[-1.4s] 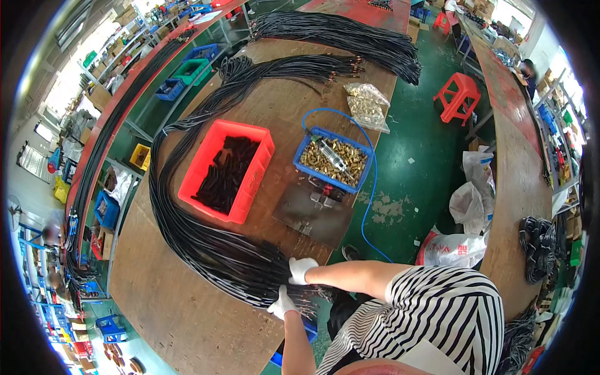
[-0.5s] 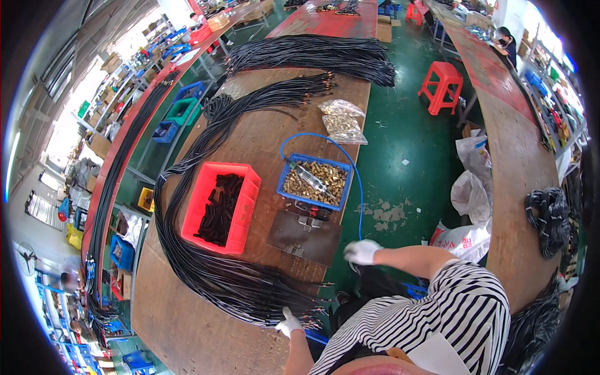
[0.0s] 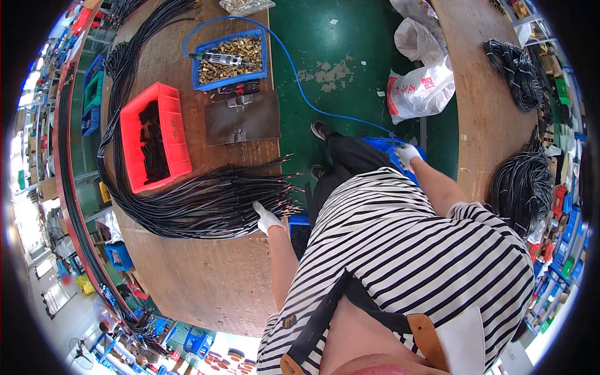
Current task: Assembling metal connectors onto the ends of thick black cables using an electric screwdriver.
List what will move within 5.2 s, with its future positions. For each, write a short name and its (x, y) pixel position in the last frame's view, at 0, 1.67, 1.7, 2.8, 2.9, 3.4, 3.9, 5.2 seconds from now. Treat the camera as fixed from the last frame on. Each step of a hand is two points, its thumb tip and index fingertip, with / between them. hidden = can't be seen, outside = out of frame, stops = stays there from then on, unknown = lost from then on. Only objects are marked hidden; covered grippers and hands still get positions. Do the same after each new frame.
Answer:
bundle of thick black cables: (183, 208) (235, 205) (237, 198) (259, 197) (259, 197) (259, 197) (259, 197) (226, 202)
blue plastic stool: (389, 153) (374, 143) (375, 142) hidden hidden hidden hidden hidden
blue bin of black scraps: (299, 234) (299, 234) (299, 234) (299, 234) (299, 234) (299, 234) (312, 242) (315, 238)
left hand: (251, 203)/(269, 210) (273, 224)/(264, 229) (274, 218)/(264, 223) (298, 248)/(298, 255) (324, 248)/(323, 248) (340, 207)/(343, 216) (328, 213)/(328, 222) (270, 200)/(264, 231)
right hand: (392, 151)/(393, 152) (385, 174)/(384, 170) (386, 174)/(384, 169) (311, 125)/(309, 123) (306, 119)/(303, 117) (296, 100)/(292, 98) (307, 96)/(303, 95) (264, 175)/(236, 173)

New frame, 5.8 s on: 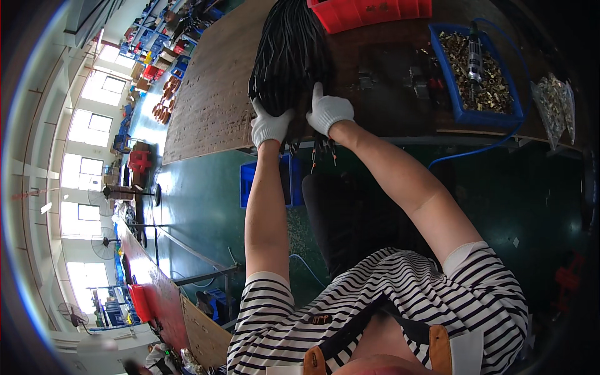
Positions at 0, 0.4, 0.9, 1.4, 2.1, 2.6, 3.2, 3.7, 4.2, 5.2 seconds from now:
bundle of thick black cables: (291, 52) (293, 67) (287, 101) (284, 111) (290, 62) (294, 62) (301, 61) (289, 103) (285, 127) (285, 62)
left hand: (292, 114)/(250, 101) (295, 127)/(254, 113) (272, 156)/(258, 150) (331, 188)/(325, 182) (315, 153)/(321, 152) (317, 155)/(322, 163) (323, 167)/(330, 172) (336, 171)/(342, 176) (312, 190)/(314, 181) (318, 180)/(328, 185)
right hand: (311, 114)/(320, 84) (307, 136)/(317, 104) (311, 127)/(313, 104) (311, 131)/(312, 123) (308, 137)/(311, 128) (301, 132)/(304, 121) (305, 134)/(309, 123) (313, 125)/(313, 116) (322, 141)/(308, 141) (328, 161)/(317, 156)

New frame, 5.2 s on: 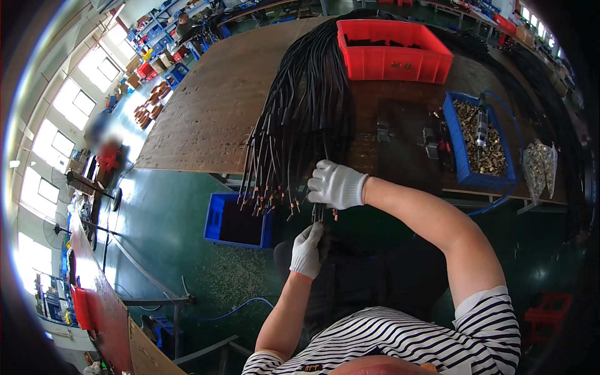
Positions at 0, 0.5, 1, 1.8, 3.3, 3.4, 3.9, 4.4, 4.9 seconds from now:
bundle of thick black cables: (305, 94) (290, 142) (296, 151) (309, 104) (286, 151) (282, 151) (284, 149) (278, 153) (287, 145)
left hand: (315, 223)/(324, 229) (321, 236)/(330, 246) (233, 227)/(239, 230) (292, 194)/(302, 200) (275, 216)/(291, 215) (271, 209)/(290, 210) (300, 198)/(296, 206) (299, 198)/(302, 208) (298, 203)/(304, 217)
right hand: (327, 204)/(317, 197) (326, 190)/(317, 188) (347, 194)/(328, 194) (311, 189)/(301, 180) (315, 179)/(307, 170) (315, 178)/(305, 167) (313, 181)/(283, 172) (309, 175)/(292, 171) (306, 175)/(294, 172)

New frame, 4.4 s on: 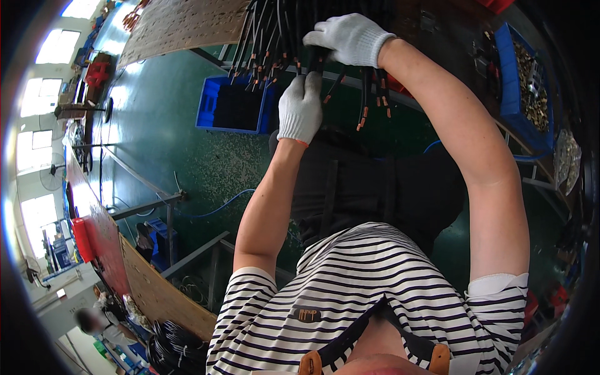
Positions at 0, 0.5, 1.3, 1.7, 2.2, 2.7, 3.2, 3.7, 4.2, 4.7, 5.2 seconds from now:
bundle of thick black cables: (291, 19) (305, 10) (317, 1) (310, 10) (308, 10) (303, 15) (300, 16) (294, 21) (293, 19) (293, 6) outside
left hand: (313, 74)/(314, 88) (311, 80)/(317, 98) (211, 103)/(216, 105) (329, 62)/(307, 60) (324, 97)/(322, 103) (301, 61)/(313, 71) (309, 55)/(318, 63) (322, 61)/(326, 75) (279, 120)/(281, 121) (283, 66)/(255, 56) (305, 62)/(291, 69)
right hand: (329, 50)/(308, 42) (325, 49)/(310, 43) (350, 54)/(317, 31) (335, 45)/(320, 28) (339, 49)/(328, 38) (321, 47)/(319, 32) (324, 50)/(299, 42) (321, 54)/(312, 46) (322, 52)/(310, 44) (300, 39)/(268, 24) (309, 50)/(296, 41)

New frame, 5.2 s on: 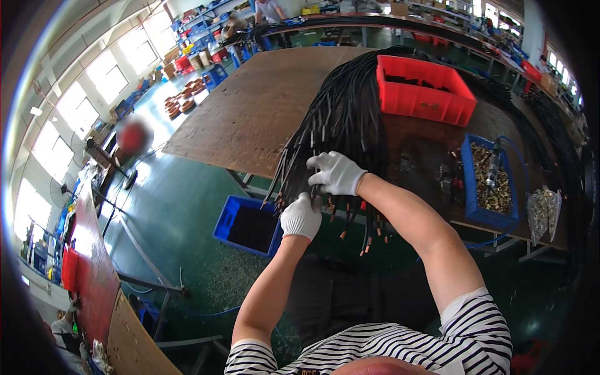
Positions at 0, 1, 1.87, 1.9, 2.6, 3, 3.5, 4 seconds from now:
bundle of thick black cables: (345, 108) (340, 114) (324, 147) (324, 146) (325, 143) (328, 142) (326, 146) (312, 156)
left hand: (317, 200)/(306, 204) (317, 204)/(307, 213) (313, 206)/(322, 214) (315, 203)/(324, 212) (296, 221)/(300, 220) (296, 208)/(309, 218) (318, 200)/(323, 208) (312, 201)/(318, 211)
right hand: (320, 191)/(312, 183) (324, 192)/(314, 187) (334, 189)/(316, 183) (333, 188)/(316, 183) (317, 187)/(311, 180) (323, 190)/(319, 185) stops

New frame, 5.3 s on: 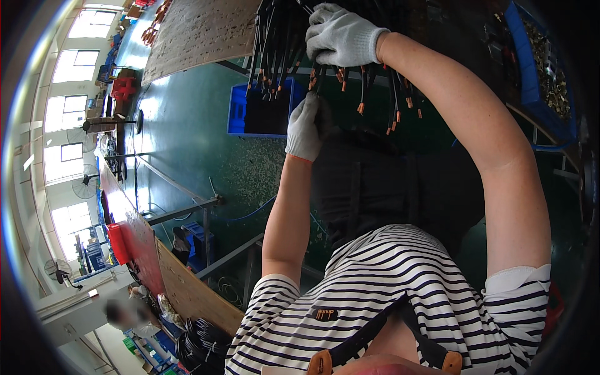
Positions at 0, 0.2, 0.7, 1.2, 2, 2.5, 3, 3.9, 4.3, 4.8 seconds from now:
bundle of thick black cables: (291, 21) (293, 21) (298, 7) (294, 9) outside outside outside outside (319, 0) (321, 1)
left hand: (304, 93)/(317, 104) (305, 109)/(314, 122) (283, 68)/(296, 68) (301, 67)/(311, 68) (253, 95)/(261, 93) (288, 83)/(299, 84) (287, 80)/(294, 80) (292, 72)/(304, 74) (296, 85)/(304, 95) (271, 94)/(277, 93)
right hand: (321, 57)/(315, 54) (320, 61)/(316, 55) (314, 51)/(310, 46) (309, 53)/(304, 47) (305, 51)/(280, 46) (304, 53)/(288, 48) (293, 75)/(283, 61) (306, 63)/(294, 47) (296, 63)/(290, 50) (299, 65)/(289, 54)

